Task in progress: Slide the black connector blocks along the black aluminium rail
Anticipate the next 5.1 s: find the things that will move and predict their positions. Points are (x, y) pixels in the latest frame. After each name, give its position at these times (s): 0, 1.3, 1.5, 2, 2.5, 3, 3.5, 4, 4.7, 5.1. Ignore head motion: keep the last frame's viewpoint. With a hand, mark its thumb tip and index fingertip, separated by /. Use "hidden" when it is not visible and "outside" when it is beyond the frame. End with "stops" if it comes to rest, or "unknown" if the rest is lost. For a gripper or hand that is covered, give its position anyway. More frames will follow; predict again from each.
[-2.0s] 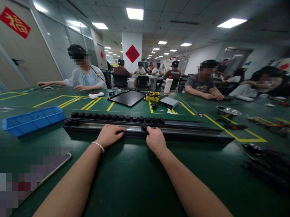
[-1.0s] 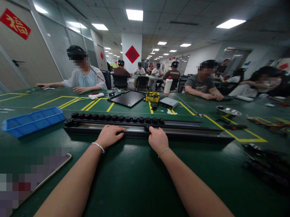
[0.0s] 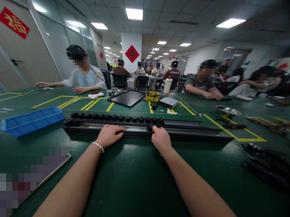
black connector block: (151, 128) (153, 128) (153, 128) (155, 128) (155, 127) (155, 127) (155, 126) (157, 127) stops
right hand: (156, 134)/(152, 133) (157, 132)/(155, 133) (157, 132)/(155, 133) (159, 130)/(156, 133) (151, 131)/(149, 123) (147, 133)/(147, 129) (147, 132)/(148, 131) (147, 132)/(149, 130) (148, 135)/(150, 131) (148, 136)/(151, 131)

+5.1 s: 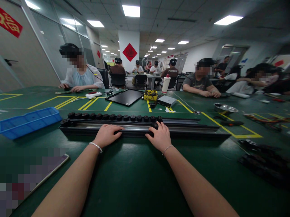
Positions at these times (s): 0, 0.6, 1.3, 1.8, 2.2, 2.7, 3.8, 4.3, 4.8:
black connector block: (156, 125) (155, 126) (155, 128) (157, 128) (156, 130) (156, 130) (158, 129) stops
left hand: (122, 132)/(124, 129) (123, 131)/(123, 130) (143, 148)/(146, 133) (141, 146)/(146, 137) (140, 143)/(145, 135) (140, 141)/(145, 132) stops
right hand: (146, 135)/(149, 130) (146, 135)/(149, 131) (147, 136)/(149, 132) (148, 136)/(150, 134) (148, 139)/(148, 131) (151, 140)/(149, 132) (150, 137)/(151, 131) (157, 129)/(158, 125) (157, 130)/(159, 126)

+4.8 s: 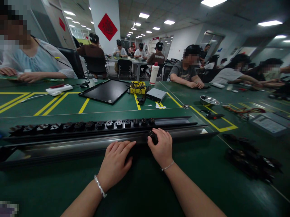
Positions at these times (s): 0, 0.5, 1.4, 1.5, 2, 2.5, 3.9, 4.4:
left hand: (130, 156)/(136, 143) (130, 156)/(136, 143) (129, 155)/(136, 142) (129, 155)/(136, 142) (128, 155)/(136, 142) (129, 155)/(136, 142) (136, 159)/(139, 143) unknown

